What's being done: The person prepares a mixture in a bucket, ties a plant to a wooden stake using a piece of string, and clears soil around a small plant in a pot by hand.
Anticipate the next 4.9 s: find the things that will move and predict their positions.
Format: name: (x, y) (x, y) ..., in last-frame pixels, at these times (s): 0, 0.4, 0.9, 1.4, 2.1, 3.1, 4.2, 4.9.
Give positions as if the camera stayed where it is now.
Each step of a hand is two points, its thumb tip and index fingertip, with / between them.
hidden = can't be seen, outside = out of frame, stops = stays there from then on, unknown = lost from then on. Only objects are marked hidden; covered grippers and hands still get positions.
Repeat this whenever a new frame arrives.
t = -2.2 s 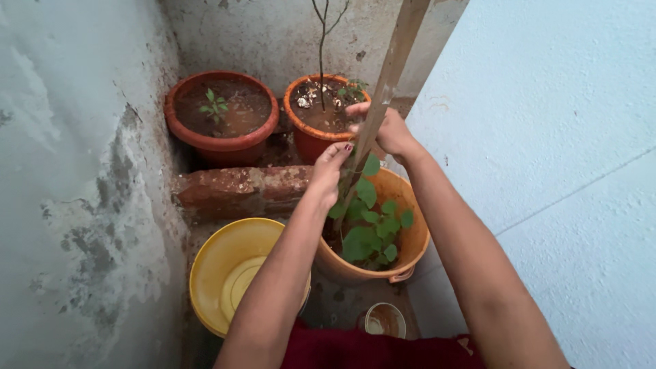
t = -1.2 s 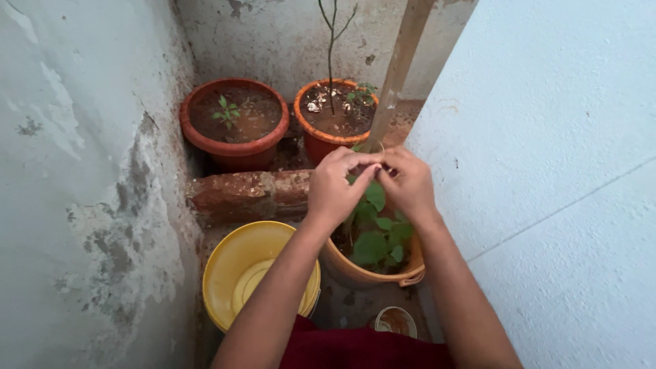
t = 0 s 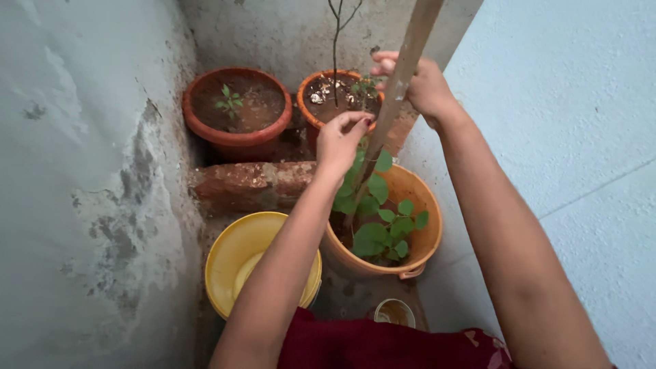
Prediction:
left hand: (364, 121)/(371, 118) (371, 133)/(371, 125) (364, 113)/(367, 88) (306, 148)/(305, 134) (334, 184)/(333, 185) (342, 200)/(347, 200) (344, 159)/(341, 151) (346, 147)/(347, 147)
right hand: (383, 72)/(376, 67) (389, 135)/(380, 122) (386, 114)/(393, 94) (411, 133)/(407, 132) (404, 184)/(404, 183) (368, 192)/(366, 183) (364, 149)/(355, 153) (354, 145)/(350, 152)

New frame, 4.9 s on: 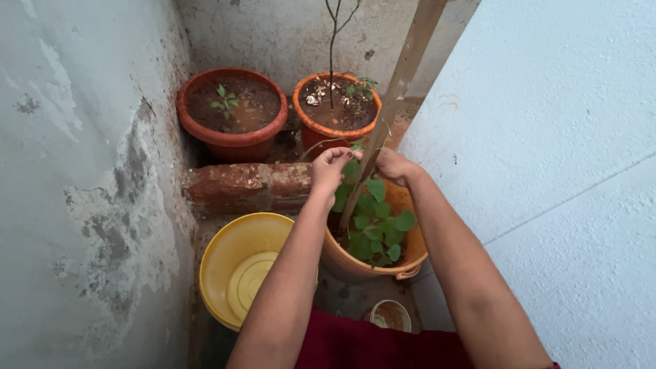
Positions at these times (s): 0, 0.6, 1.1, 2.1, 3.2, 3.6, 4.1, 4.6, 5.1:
leafy green vine plant: (369, 207) (371, 207) (368, 208) (367, 210) (366, 226) (369, 213) (371, 207) stops
left hand: (349, 154)/(349, 153) (351, 168)/(349, 168) (356, 197)/(356, 200) (352, 167)/(357, 156) (379, 196)/(385, 186) (351, 160)/(346, 138) (363, 146)/(368, 142) (367, 143)/(373, 140) (359, 149)/(358, 141)
right hand: (357, 151)/(352, 159) (394, 161)/(390, 164) (382, 215)/(378, 210) (370, 172)/(365, 165) (374, 198)/(377, 185) (394, 161)/(394, 158) (386, 134)/(382, 131) (380, 131)/(372, 130) (407, 154)/(405, 147)

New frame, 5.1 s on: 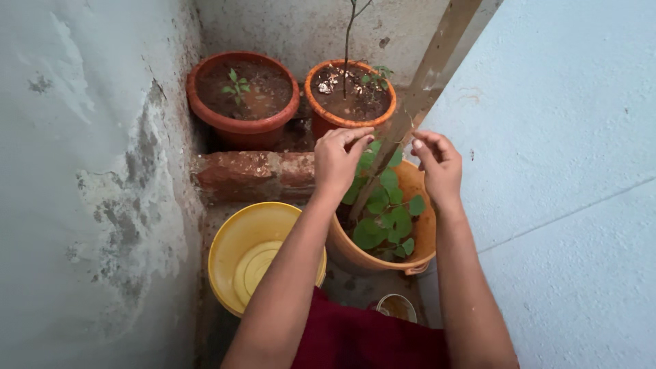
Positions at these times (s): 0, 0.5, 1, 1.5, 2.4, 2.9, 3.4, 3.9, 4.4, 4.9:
left hand: (369, 137)/(368, 129) (392, 153)/(390, 148) (389, 151)/(389, 137) (377, 152)/(379, 128) (384, 158)/(385, 133) (371, 160)/(370, 128) (374, 251)/(374, 250) (373, 253)/(388, 238) (369, 247)/(382, 225) (375, 245)/(383, 217)
right hand: (419, 144)/(416, 136) (404, 153)/(402, 137) (395, 150)/(397, 139) (419, 128)/(421, 126) (416, 109)/(411, 108) (423, 117)/(418, 112) (418, 226)/(421, 222) (410, 241)/(407, 236) (416, 236)/(415, 238) (412, 217)/(415, 203)

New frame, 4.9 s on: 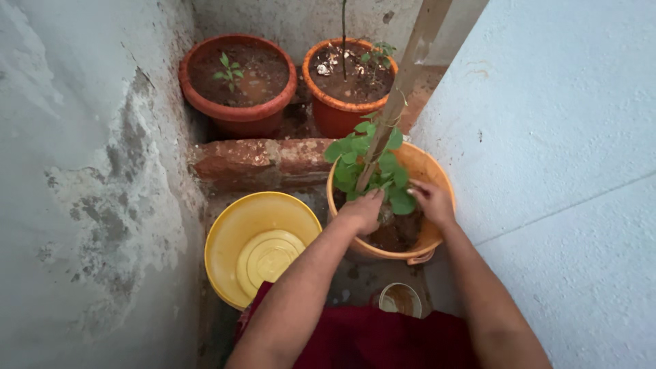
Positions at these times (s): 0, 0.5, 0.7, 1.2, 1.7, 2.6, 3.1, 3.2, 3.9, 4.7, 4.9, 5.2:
left hand: (372, 219)/(381, 190) (372, 214)/(374, 209) (369, 213)/(370, 209) (340, 211)/(340, 209) (332, 215)/(332, 213) (360, 221)/(366, 208) (356, 208)/(351, 202) (357, 207)/(351, 201) (363, 204)/(356, 202) (379, 203)/(372, 197) (395, 208)/(391, 200) (369, 208)/(370, 203)
right hand: (413, 189)/(417, 174) (376, 226)/(372, 219) (380, 221)/(378, 214) (418, 197)/(419, 197) (378, 213)/(374, 215) (380, 182)/(384, 175) (379, 188)/(382, 189) (383, 189)/(383, 191) (440, 177)/(436, 167) (404, 230)/(403, 221) (396, 236)/(388, 222) (399, 228)/(396, 217)

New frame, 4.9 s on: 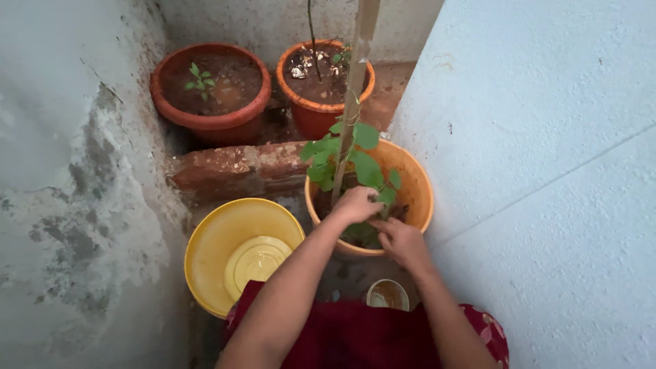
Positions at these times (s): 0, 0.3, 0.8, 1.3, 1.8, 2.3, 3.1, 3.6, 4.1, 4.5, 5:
plucked dark green leaves: hidden hidden hidden hidden (354, 238) (330, 217) (372, 209) (378, 204) (290, 191) (281, 199) (287, 204)
left hand: (379, 204)/(376, 198) (354, 206)/(356, 202) (357, 216)/(343, 213) (362, 224)/(359, 213) (368, 229)/(362, 226) (339, 204)/(326, 205) (371, 215)/(371, 196) (331, 180)/(331, 173) (287, 194)/(293, 183) (276, 187)/(281, 185) (284, 197)/(289, 191)
right hand: (381, 231)/(372, 219) (383, 223)/(380, 213) (378, 215)/(379, 209) (373, 223)/(375, 220) (379, 221)/(381, 222) (408, 203)/(415, 188) (374, 224)/(373, 205) (391, 218)/(388, 209) (326, 202)/(321, 198) (329, 199)/(326, 197) (329, 213)/(331, 215)

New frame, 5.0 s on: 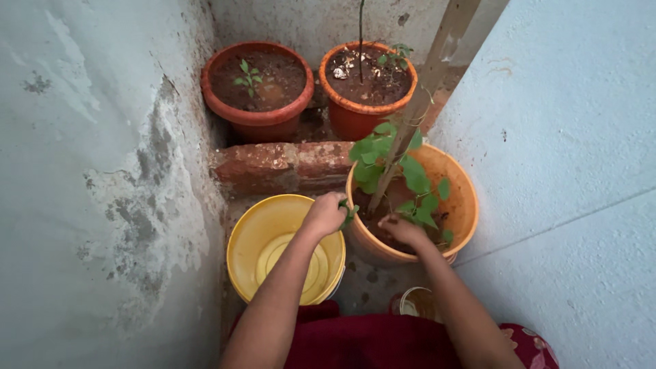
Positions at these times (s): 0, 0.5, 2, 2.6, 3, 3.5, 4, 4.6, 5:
pale green spotted leaf: hidden (387, 248) (381, 229) (382, 233) (382, 228) (377, 225) (379, 223) (384, 230) (385, 229)
left hand: (345, 207)/(349, 200) (349, 213)/(354, 209) (370, 234)/(366, 219) (359, 232)/(367, 228) (358, 231)/(364, 226) (358, 213)/(356, 209) (360, 194)/(348, 193) (363, 200)/(351, 200) (365, 202)/(351, 201)
right hand: (379, 223)/(379, 225) (395, 231)/(391, 226) (399, 216)/(393, 212) (402, 198)/(390, 196) (382, 235)/(381, 237) (414, 238)/(409, 238) (422, 195)/(421, 190) (428, 211)/(428, 206) (416, 206)/(416, 201)

